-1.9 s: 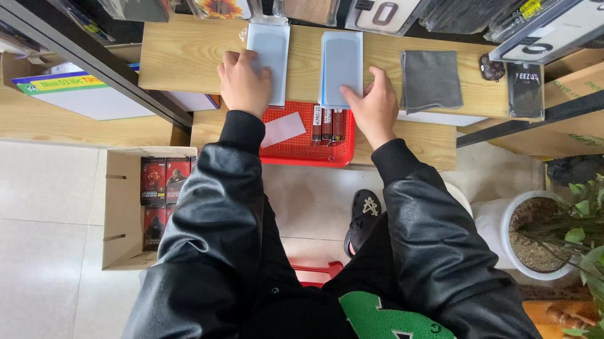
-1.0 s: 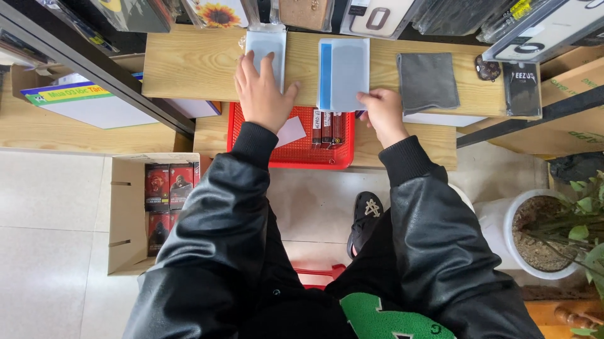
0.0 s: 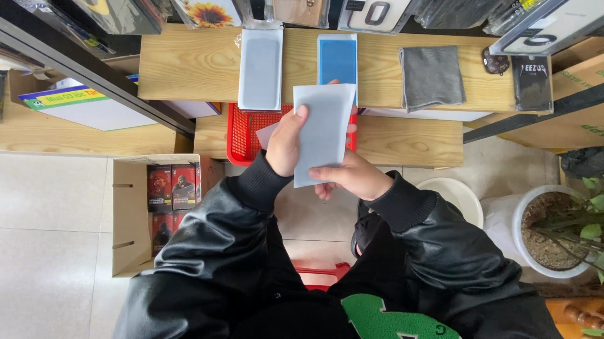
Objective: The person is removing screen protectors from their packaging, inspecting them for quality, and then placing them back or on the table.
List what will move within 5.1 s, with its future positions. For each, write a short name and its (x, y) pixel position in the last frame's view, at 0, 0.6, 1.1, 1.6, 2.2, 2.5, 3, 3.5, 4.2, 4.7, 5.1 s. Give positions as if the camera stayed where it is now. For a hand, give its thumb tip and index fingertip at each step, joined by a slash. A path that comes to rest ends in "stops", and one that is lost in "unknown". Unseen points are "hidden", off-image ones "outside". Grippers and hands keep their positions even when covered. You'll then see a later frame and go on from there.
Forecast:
white translucent sleeve: (323, 135) (319, 137) (321, 140) (340, 180) (346, 194) (348, 202) (343, 206) (325, 208) (308, 194) (293, 173) (281, 165)
black screen protector with eagle logo: hidden (315, 86) (318, 85) (354, 124) (375, 129) (383, 128) (374, 139) (342, 170) (323, 154) (308, 143) (292, 132)
left hand: (305, 105)/(342, 92) (303, 108)/(339, 103) (309, 116)/(332, 121) (353, 148)/(365, 159) (349, 157)/(374, 158) (348, 180)/(387, 170) (340, 153)/(387, 162) (324, 135)/(366, 147) (301, 115)/(345, 122) (275, 106)/(316, 102) (258, 97)/(306, 97)
right hand: (307, 171)/(310, 179) (310, 169)/(310, 171) (315, 168)/(308, 166) (375, 123)/(338, 98) (409, 107)/(370, 99) (426, 95)/(385, 85) (424, 87)/(383, 81) (392, 111)/(350, 105) (345, 147)/(333, 100) (318, 189)/(297, 149) (306, 227)/(279, 189)

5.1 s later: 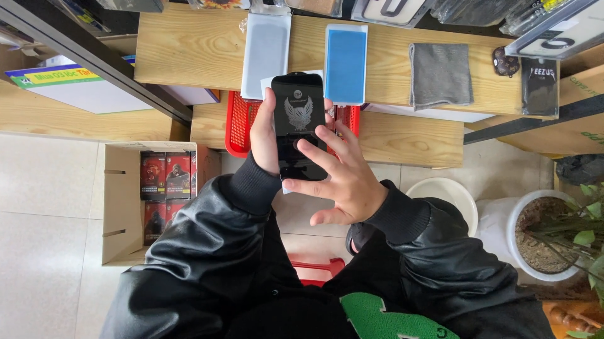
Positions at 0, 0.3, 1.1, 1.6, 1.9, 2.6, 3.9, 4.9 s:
white translucent sleeve: (285, 160) (297, 174) (297, 175) (300, 186) (302, 190) (285, 171) (304, 133) (292, 157)
black screen protector with eagle logo: (299, 126) (312, 138) (311, 139) (321, 151) (329, 162) (303, 130) (328, 155) (287, 113)
left hand: (265, 88)/(315, 90) (279, 98)/(331, 98) (276, 98)/(323, 98) (300, 99)/(343, 108) (319, 116)/(347, 121) (268, 96)/(321, 92) (313, 122)/(344, 125) (246, 74)/(304, 76)
right hand: (311, 227)/(284, 187) (321, 210)/(293, 169) (322, 216)/(295, 168) (328, 186)/(304, 143) (351, 158)/(333, 111) (302, 225)/(275, 186) (352, 149)/(351, 90) (329, 192)/(314, 129)

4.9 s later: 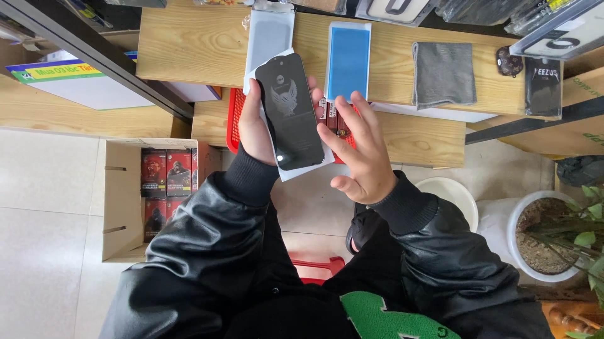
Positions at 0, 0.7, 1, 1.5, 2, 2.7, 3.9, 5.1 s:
white translucent sleeve: (294, 155) (282, 150) (277, 136) (279, 138) (287, 157) (281, 140) (328, 127) (307, 127)
black screen protector with eagle logo: (290, 111) (273, 104) (287, 109) (289, 109) (276, 107) (292, 111) (336, 146) (379, 133)
left hand: (249, 71)/(308, 74) (229, 76)/(260, 53) (245, 79)/(262, 52) (243, 80)/(260, 53) (224, 77)/(257, 49) (251, 80)/(268, 55) (357, 163)/(347, 91) (320, 114)/(318, 75)
right hand: (332, 191)/(317, 127) (330, 204)/(304, 153) (323, 212)/(294, 165) (331, 207)/(302, 162) (347, 187)/(322, 137) (334, 209)/(305, 164) (362, 159)/(350, 106) (428, 114)/(352, 112)

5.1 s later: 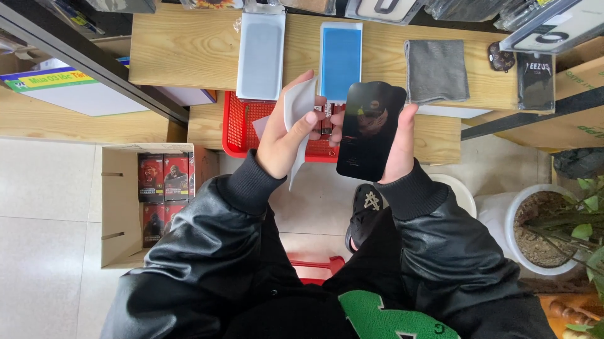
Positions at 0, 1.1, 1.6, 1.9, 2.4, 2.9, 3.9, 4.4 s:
white translucent sleeve: (299, 127) (299, 130) (300, 130) (299, 131) (301, 132) (315, 134) (334, 129) (327, 143)
black screen protector with eagle logo: (370, 131) (371, 129) (371, 127) (371, 128) (368, 130) (375, 126) (378, 113) (346, 109)
left hand: (311, 113)/(308, 75) (307, 110)/(308, 77) (307, 107)/(309, 76) (307, 106)/(310, 76) (301, 103)/(315, 77) (312, 108)/(322, 111) (329, 131)/(337, 122) (333, 126)/(329, 119)
right hand: (417, 111)/(344, 111) (413, 109)/(343, 110) (411, 104)/(345, 108) (410, 110)/(342, 109) (402, 115)/(338, 109) (408, 122)/(361, 96) (399, 110)/(414, 80) (347, 127)/(349, 97)

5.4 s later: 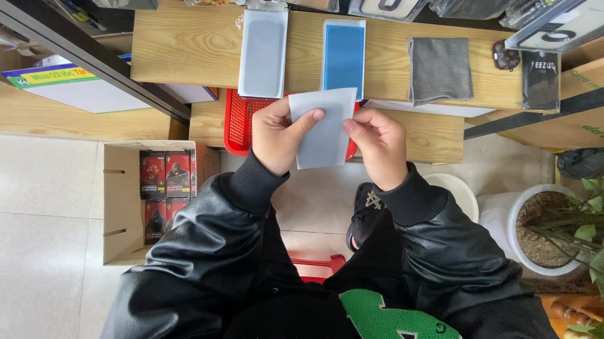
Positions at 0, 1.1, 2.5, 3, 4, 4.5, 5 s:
white translucent sleeve: (323, 128) (327, 118) (321, 162) (299, 133) (333, 97) (340, 98) (338, 92)
left hand: (323, 110)/(317, 101) (303, 101)/(307, 102) (337, 120)/(326, 138) (258, 73)/(285, 91) (300, 96)/(303, 96) (320, 113)/(315, 107) (308, 104)/(308, 99)
right hand: (346, 119)/(346, 128) (301, 166)/(301, 162) (348, 124)/(351, 148) (302, 163)/(298, 180) (325, 130)/(314, 143) (331, 132)/(323, 136) (331, 123)/(323, 126)

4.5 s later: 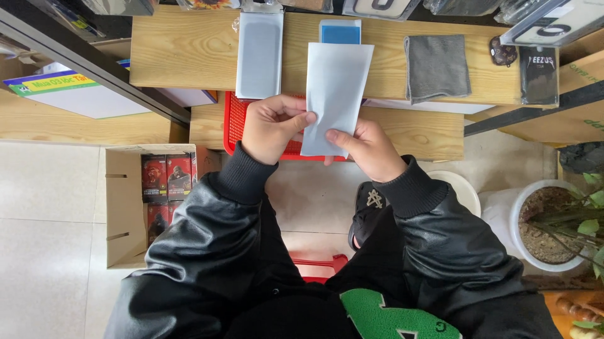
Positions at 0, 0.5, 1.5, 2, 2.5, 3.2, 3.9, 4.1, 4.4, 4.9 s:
white translucent sleeve: (335, 99) (333, 93) (307, 120) (318, 145) (306, 133) (305, 93) (260, 55) (261, 50) stops
left hand: (316, 114)/(312, 108) (305, 106)/(304, 101) (314, 101)/(313, 107) (332, 124)/(327, 124) (306, 98)/(305, 103) (292, 87)/(291, 81) (242, 52)/(246, 47) (246, 54)/(248, 51) (286, 59)/(251, 36) (285, 70)/(256, 43)
right hand: (327, 133)/(320, 137) (327, 124)/(320, 127) (328, 136)/(325, 147) (339, 118)/(337, 128) (311, 150)/(307, 158) (315, 135)/(311, 142) (318, 148)/(316, 142) (321, 141)/(321, 136) (359, 87)/(363, 90) (339, 82)/(364, 65)

